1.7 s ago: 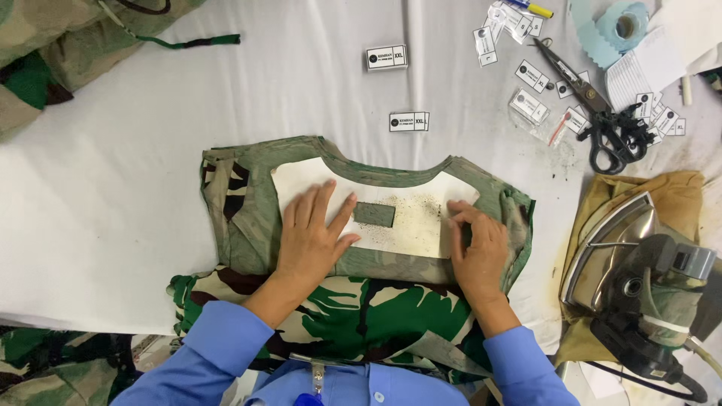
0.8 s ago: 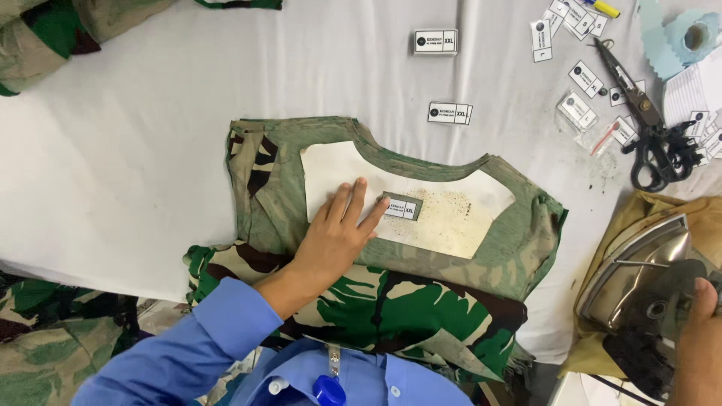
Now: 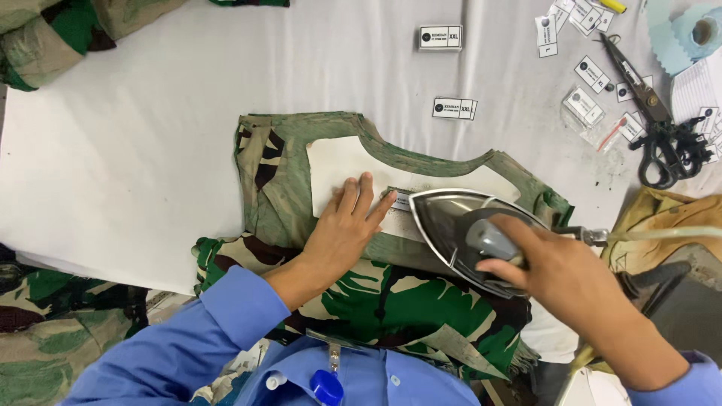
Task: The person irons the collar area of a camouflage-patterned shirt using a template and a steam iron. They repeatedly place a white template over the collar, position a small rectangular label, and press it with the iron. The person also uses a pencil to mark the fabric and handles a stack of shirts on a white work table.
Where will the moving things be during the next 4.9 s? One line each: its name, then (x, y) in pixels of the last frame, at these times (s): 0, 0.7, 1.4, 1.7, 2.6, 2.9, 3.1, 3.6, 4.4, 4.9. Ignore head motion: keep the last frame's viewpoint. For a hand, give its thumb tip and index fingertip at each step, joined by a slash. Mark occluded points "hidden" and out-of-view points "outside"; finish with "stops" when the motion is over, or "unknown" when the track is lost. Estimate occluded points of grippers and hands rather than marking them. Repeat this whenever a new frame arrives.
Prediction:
white collar template: (408, 182) (434, 208) (422, 78) stops
steam iron: (485, 239) (596, 285) (667, 304) stops
camouflage shirt panel: (384, 302) (384, 302) (369, 310) (374, 308) (385, 217) (390, 208) (388, 209) (403, 214) (407, 207) (413, 248)
left hand: (378, 227)/(394, 193) (324, 159)/(319, 140) (290, 231)/(284, 208) (283, 295)/(278, 294) (301, 180)/(306, 167) (298, 139)/(300, 137) (298, 141)/(302, 138) (340, 169)/(306, 152) (352, 187)/(338, 178) (299, 72)/(267, 24)
right hand: (485, 272)/(497, 225) (636, 268)/(638, 257) (476, 316)/(481, 307) (476, 328)/(481, 327) (523, 221)/(522, 214) (536, 177)/(521, 171) (457, 225)/(482, 201) (442, 291)/(426, 270) (483, 203)/(484, 178) (477, 205)/(474, 184)

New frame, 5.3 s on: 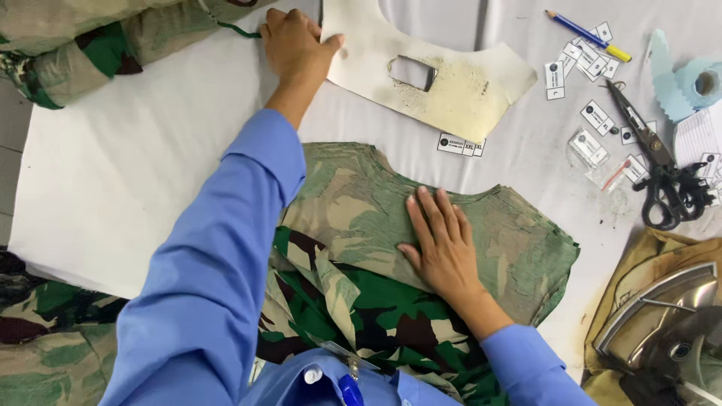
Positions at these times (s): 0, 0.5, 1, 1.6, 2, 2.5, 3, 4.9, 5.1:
white collar template: (446, 83) (436, 257) (438, 237) stops
white XXL size label: (457, 144) (457, 144) (457, 144) (457, 144) (455, 142) (486, 186) (473, 241) (404, 236) (405, 235)
left hand: (338, 38)/(315, 34) (329, 227)/(321, 201) (341, 207)/(330, 176) (387, 247)/(387, 202) (389, 246)/(387, 201) (388, 248)/(386, 203) (390, 251)/(388, 208) (361, 251)/(389, 227) (364, 252)/(389, 227)
right hand: (397, 243)/(410, 201) (515, 250)/(512, 231) (492, 218)/(505, 238) (487, 153)/(503, 130) (466, 148)/(472, 129) (497, 194)/(501, 194) (487, 246)/(484, 249) outside/(710, 336) (708, 335)/(691, 341)

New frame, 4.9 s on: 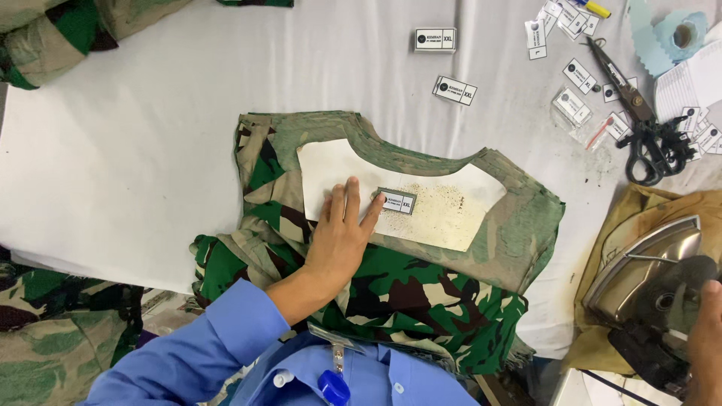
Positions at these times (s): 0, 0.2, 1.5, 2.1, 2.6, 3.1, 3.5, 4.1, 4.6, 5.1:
white collar template: (425, 208) (427, 206) (427, 208) (412, 4) (412, 4) (412, 4) (412, 4) (412, 4) (429, 104) (426, 205)
steam iron: (660, 298) (655, 291) (629, 278) (653, 293) stops
camouflage shirt panel: (395, 299) (395, 299) (395, 299) (390, 248) (388, 209) (391, 211) (400, 213) (398, 248) stops
left hand: (354, 221)/(380, 194) (356, 221)/(381, 194) (315, 161)/(310, 148) (306, 229)/(302, 224) (303, 180)/(302, 152) (331, 204)/(344, 193) (350, 219)/(350, 151) (310, 75)/(258, 22) (291, 133)/(272, 132) (317, 154)/(308, 136)
right hand: (715, 282)/(699, 293) (696, 286)/(680, 294) (679, 266)/(681, 286) (518, 265)/(516, 262) (470, 261)/(488, 221) (484, 234)/(489, 228) (545, 184)/(552, 175) (487, 194)/(493, 168) (537, 219)/(519, 174) (470, 209)/(478, 225)

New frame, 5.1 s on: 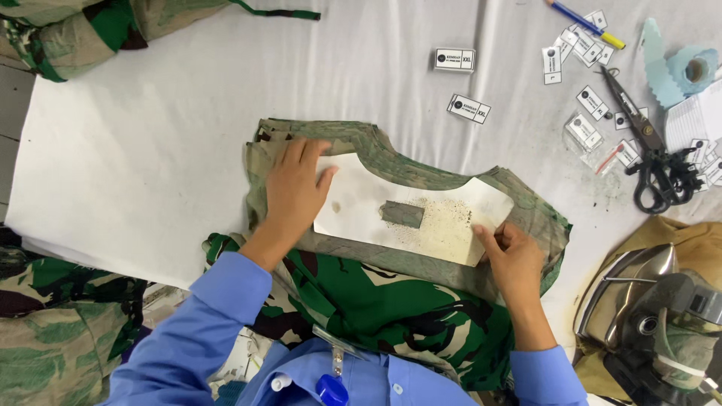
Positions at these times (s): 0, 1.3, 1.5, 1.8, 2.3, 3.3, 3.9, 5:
white collar template: (434, 220) (436, 218) (434, 218) (437, 218) (437, 219) (431, 221) (423, 199) (408, 196)
steam iron: (652, 321) (652, 321) (652, 321) (652, 321) (652, 321) (652, 321) (652, 321) (477, 245)
white XXL size label: (469, 108) (480, 120) (486, 116) (516, 136) (509, 122) (453, 217) (405, 214) (397, 214)
left hand: (332, 165)/(325, 147) (385, 230)/(388, 187) (385, 231)/(387, 188) (386, 233)/(389, 190) (386, 231)/(390, 188) (385, 231)/(388, 189) (377, 239)/(392, 201) (365, 239)/(388, 207)
right hand: (477, 227)/(483, 243) (495, 129)/(506, 111) (505, 123)/(513, 111) (529, 152)/(540, 145) (517, 131)/(524, 128) (466, 217)/(470, 221) (431, 214)/(437, 197) (466, 280)/(482, 235)

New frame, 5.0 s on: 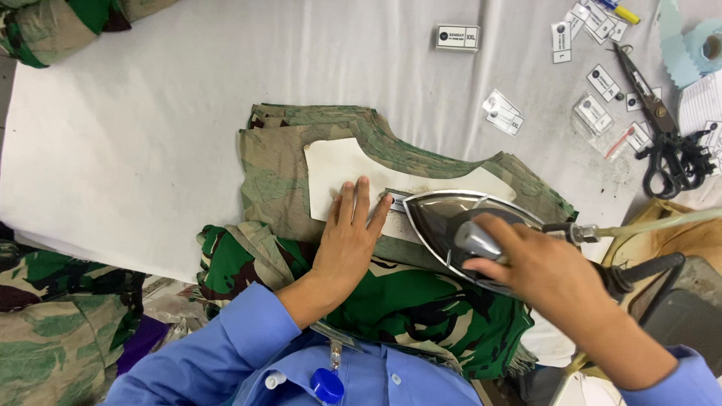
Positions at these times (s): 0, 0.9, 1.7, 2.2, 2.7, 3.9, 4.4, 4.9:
white collar template: (408, 184) (436, 210) (399, 5) (399, 5) (399, 5) (435, 192) (426, 208) (426, 210)
steam iron: (479, 235) (652, 305) (658, 304) stops
camouflage shirt panel: (395, 304) (395, 304) (383, 283) (410, 252) (400, 213) (405, 252) stops
left hand: (364, 228)/(387, 196) (316, 160)/(318, 160) (315, 256)/(313, 235) (300, 214)/(297, 217) (305, 129)/(302, 125) (323, 184)/(314, 167) (330, 164)/(316, 149) (377, 221)/(378, 180)
right hand: (469, 270)/(485, 223) (706, 289)/(693, 306) (459, 319)/(463, 307) (541, 250)/(541, 241) (528, 185)/(519, 168) (572, 224)/(521, 183) (470, 228)/(474, 243) (478, 230)/(503, 210)

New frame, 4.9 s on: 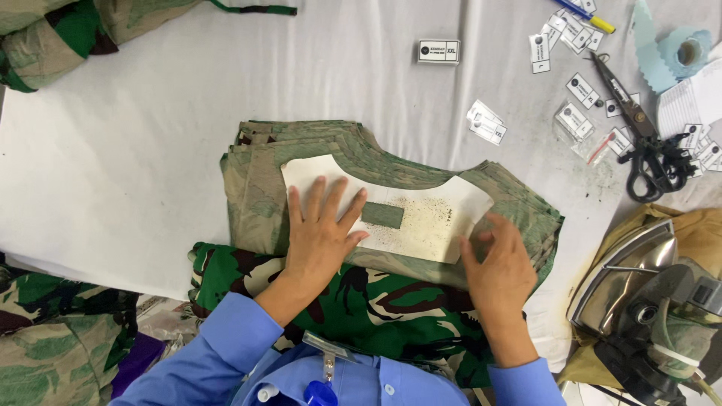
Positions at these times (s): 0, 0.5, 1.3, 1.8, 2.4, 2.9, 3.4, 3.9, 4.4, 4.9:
white collar template: (413, 220) (413, 219) (414, 220) (408, 223) (409, 205) (415, 207) (416, 220) (391, 195) (391, 195) (415, 224)
steam iron: (645, 307) (645, 307) (645, 307) (645, 307) (645, 307) (645, 307) (647, 305) (470, 249) (432, 241) (638, 313)
white XXL size label: (489, 129) (489, 129) (522, 139) (426, 212) (383, 213) (387, 214) (387, 215) (382, 215) stops
left hand: (365, 233)/(363, 192) (369, 228)/(365, 189) (368, 235)/(366, 190) (368, 233)/(365, 193) (366, 234)/(363, 192) (360, 239)/(369, 207) (355, 238)/(369, 209) (339, 236)/(368, 210) (349, 227)/(348, 194) (301, 179)/(298, 177)
right hand: (465, 238)/(488, 218) (505, 136)/(515, 135) (539, 150)/(539, 144) (441, 209)/(439, 211) (408, 230)/(403, 213) (410, 238)/(401, 220) (708, 292)/(682, 304) (465, 289)/(470, 235) (425, 275)/(433, 239) (692, 288)/(688, 324)

